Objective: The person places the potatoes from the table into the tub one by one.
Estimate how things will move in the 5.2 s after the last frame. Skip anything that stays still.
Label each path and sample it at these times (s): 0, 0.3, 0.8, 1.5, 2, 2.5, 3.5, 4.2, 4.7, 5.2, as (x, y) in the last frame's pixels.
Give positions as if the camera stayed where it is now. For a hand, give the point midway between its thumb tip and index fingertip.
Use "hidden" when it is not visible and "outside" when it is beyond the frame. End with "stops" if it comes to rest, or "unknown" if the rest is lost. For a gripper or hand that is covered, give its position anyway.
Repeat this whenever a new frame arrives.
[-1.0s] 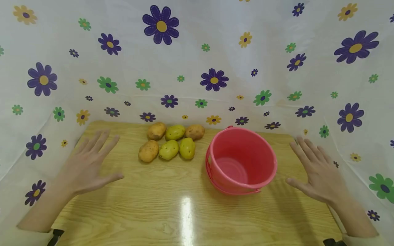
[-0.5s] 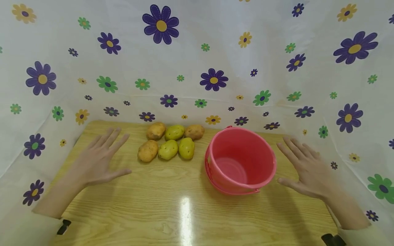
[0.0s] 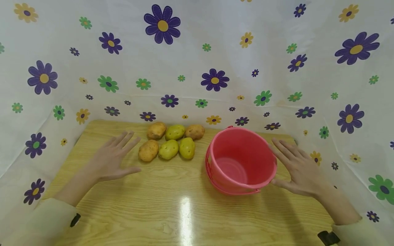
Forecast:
tan potato: (148, 151) (148, 151) (148, 151) (148, 151) (151, 149) (149, 150) (159, 147) (174, 146) (186, 144) (197, 141)

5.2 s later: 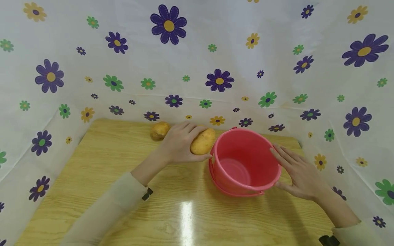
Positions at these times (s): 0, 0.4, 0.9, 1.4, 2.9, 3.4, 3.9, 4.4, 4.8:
tan potato: (203, 141) (217, 144) (232, 149) (242, 153) (237, 172) stops
left hand: (211, 142) (224, 144) (238, 150) (247, 154) (246, 158) (241, 158) (230, 155) (212, 149) (198, 145)

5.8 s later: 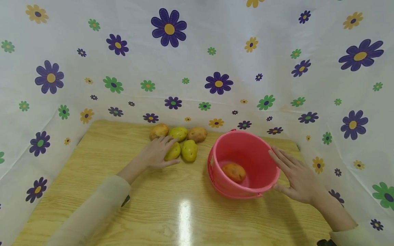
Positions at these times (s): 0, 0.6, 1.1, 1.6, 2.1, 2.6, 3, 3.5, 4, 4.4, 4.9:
pale yellow-green potato: (173, 151) (173, 151) (173, 151) (173, 152) (172, 153) (171, 155) (176, 155) (182, 155) (189, 151) (195, 146) (205, 143)
left hand: (181, 149) (179, 149) (179, 149) (178, 149) (176, 152) (176, 153) (180, 153) (186, 153) (195, 149) (200, 145) (210, 143)

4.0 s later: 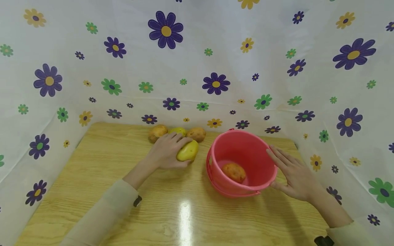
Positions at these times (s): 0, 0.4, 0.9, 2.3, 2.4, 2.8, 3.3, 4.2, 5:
pale yellow-green potato: (187, 151) (193, 146) (203, 143) (235, 152) (235, 153) (237, 155) (233, 154) (224, 169) (224, 169)
left hand: (193, 149) (198, 145) (209, 142) (238, 152) (238, 153) (239, 154) (237, 150) (234, 151) (221, 152)

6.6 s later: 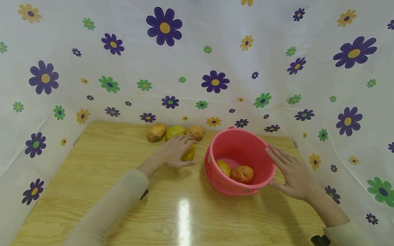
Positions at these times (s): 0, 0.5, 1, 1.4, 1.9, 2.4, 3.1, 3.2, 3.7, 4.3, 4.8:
yellow-green potato: (188, 152) (188, 152) (188, 152) (187, 153) (187, 154) (187, 156) (188, 158) (189, 158) (192, 156) (194, 147) (197, 139)
left hand: (198, 151) (197, 151) (196, 151) (195, 152) (194, 153) (194, 156) (195, 158) (196, 158) (199, 156) (202, 147) (205, 141)

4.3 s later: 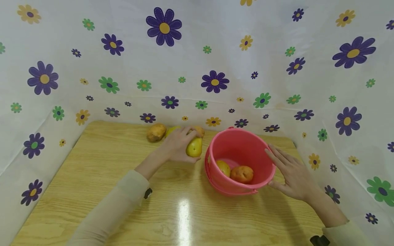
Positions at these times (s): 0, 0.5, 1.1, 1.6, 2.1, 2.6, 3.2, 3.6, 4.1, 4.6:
yellow-green potato: (194, 147) (197, 141) (206, 141) (217, 143) (227, 148) (231, 151) (236, 153) (238, 153) (230, 162) (230, 162)
left hand: (201, 147) (204, 141) (213, 141) (223, 144) (233, 150) (236, 152) (241, 153) (243, 154) (243, 152) (239, 152)

